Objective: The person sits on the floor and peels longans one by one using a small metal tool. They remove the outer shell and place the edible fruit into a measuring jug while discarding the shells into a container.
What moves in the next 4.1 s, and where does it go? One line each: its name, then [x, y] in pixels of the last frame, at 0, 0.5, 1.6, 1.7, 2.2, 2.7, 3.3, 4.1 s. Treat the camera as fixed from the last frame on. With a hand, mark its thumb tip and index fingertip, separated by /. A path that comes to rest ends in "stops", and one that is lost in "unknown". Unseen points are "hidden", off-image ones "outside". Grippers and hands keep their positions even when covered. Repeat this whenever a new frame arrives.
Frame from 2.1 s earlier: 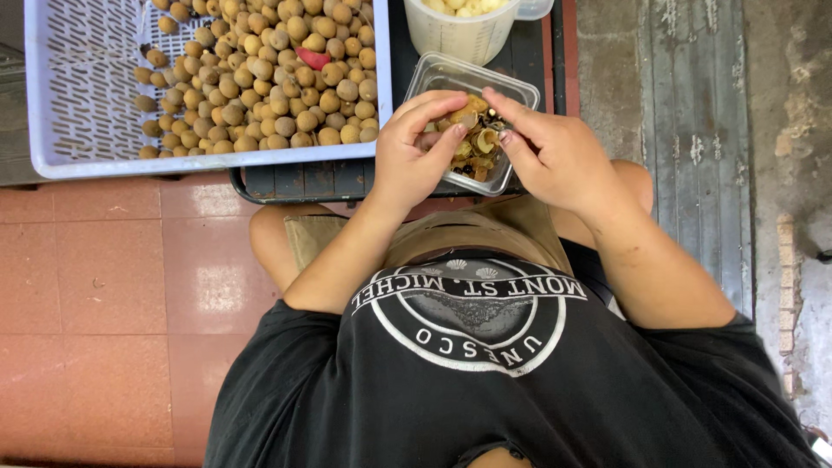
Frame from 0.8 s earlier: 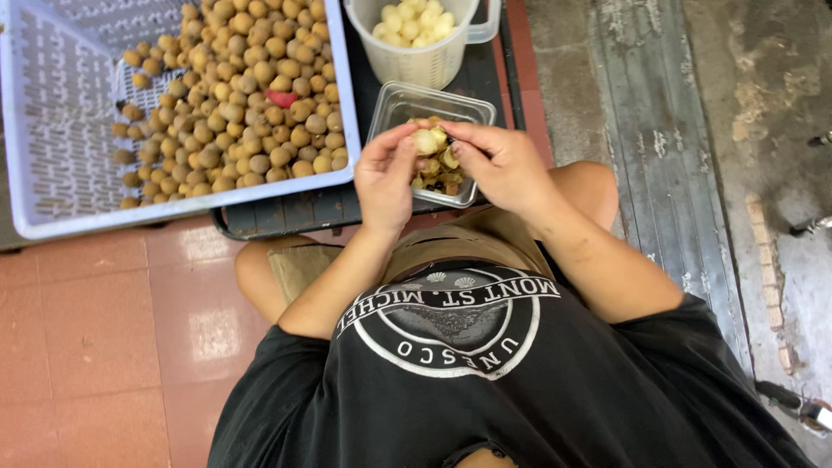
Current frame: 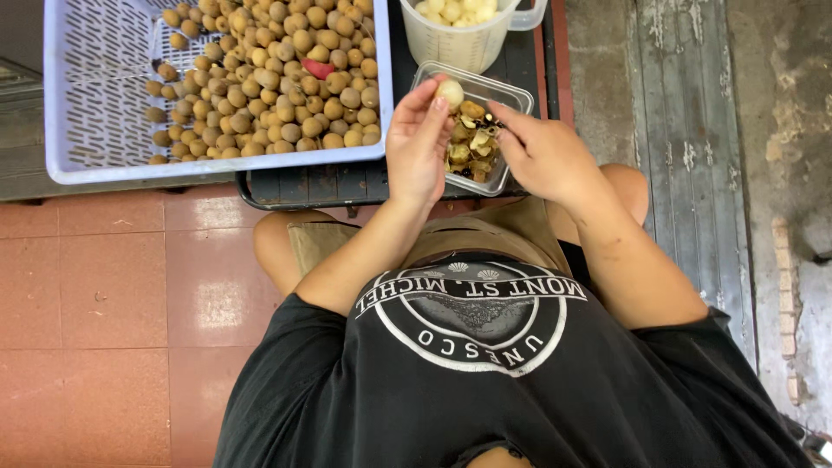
longan: [450, 94] [469, 110] [450, 87] [449, 89] hidden hidden hidden hidden
small metal peeling tool: [498, 124] [499, 120] hidden hidden [507, 4] [486, 52] [455, 120] [461, 127]
left hand: [439, 102]/[434, 83] [456, 120]/[451, 103] [431, 92]/[440, 77] [431, 90]/[440, 74] [379, 82]/[388, 56] [335, 69]/[338, 52] [425, 102]/[446, 93] [437, 106]/[456, 118]
right hand: [501, 135]/[491, 103] [503, 125]/[495, 75] [470, 103]/[449, 70] [468, 104]/[444, 71] [512, 4]/outside [493, 108]/[477, 73] [471, 129]/[432, 85] [463, 128]/[440, 99]

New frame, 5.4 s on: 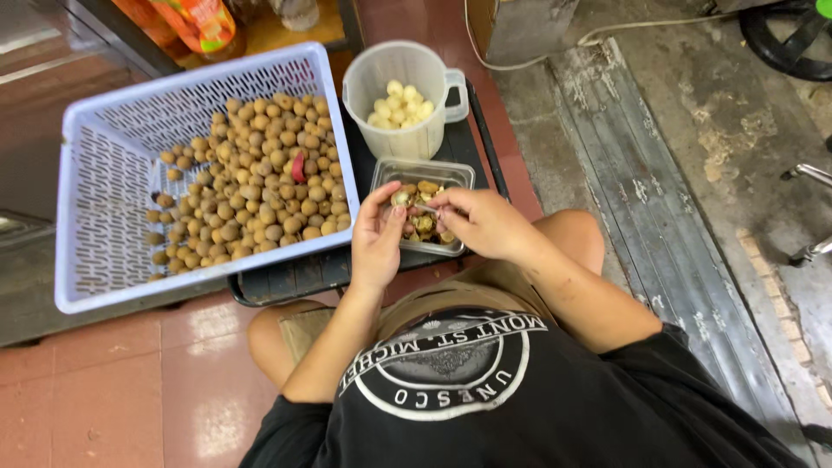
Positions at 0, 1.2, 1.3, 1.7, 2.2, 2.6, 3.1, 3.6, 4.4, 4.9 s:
longan: [400, 199] [395, 194] [395, 197] [375, 190] [368, 191] [376, 193] [387, 209] [397, 205] [400, 207] [406, 205]
small metal peeling tool: [428, 209] [424, 208] [424, 211] [404, 192] [388, 192] [393, 198] [385, 213] [400, 206] [415, 208] [422, 201]
left hand: [401, 208]/[398, 183] [390, 206]/[385, 182] [390, 204]/[386, 181] [371, 203]/[365, 177] [368, 206]/[357, 182] [378, 206]/[367, 185] [366, 182]/[395, 194] [385, 199]/[393, 190] [383, 184]/[397, 221] [392, 188]/[405, 225]
right hand: [443, 212]/[429, 204] [441, 219]/[432, 207] [439, 221]/[431, 208] [420, 200]/[413, 188] [400, 201]/[396, 191] [401, 203]/[394, 195] [401, 220]/[397, 213] [410, 211]/[411, 207] [424, 205]/[422, 212] [430, 200]/[436, 207]

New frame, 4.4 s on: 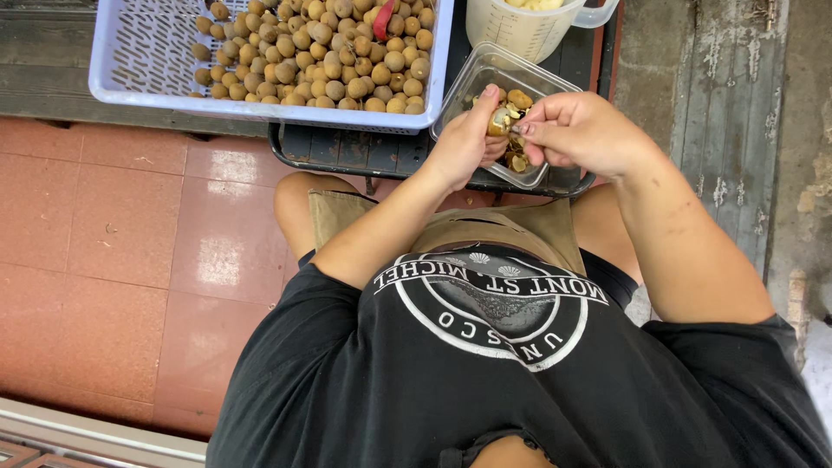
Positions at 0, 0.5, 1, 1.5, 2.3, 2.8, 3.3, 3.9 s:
longan: [499, 122] [505, 122] [512, 118] [532, 120] [525, 123] [504, 91] [517, 110] [494, 109]
small metal peeling tool: [516, 129] [526, 123] [537, 108] [559, 115] [568, 118] [554, 121] [550, 93] [537, 110]
left hand: [492, 86]/[488, 137] [498, 96]/[495, 145] [508, 123]/[518, 111] [517, 136]/[533, 102] [505, 122]/[515, 109] [492, 100]/[487, 61] [505, 118]/[508, 98] [495, 92]/[495, 78]
right hand: [528, 128]/[521, 136] [537, 125]/[538, 136] [525, 125]/[521, 101] [542, 133]/[541, 108] [543, 112]/[543, 113] [537, 144]/[542, 104] [532, 95]/[535, 91] [527, 125]/[515, 85]

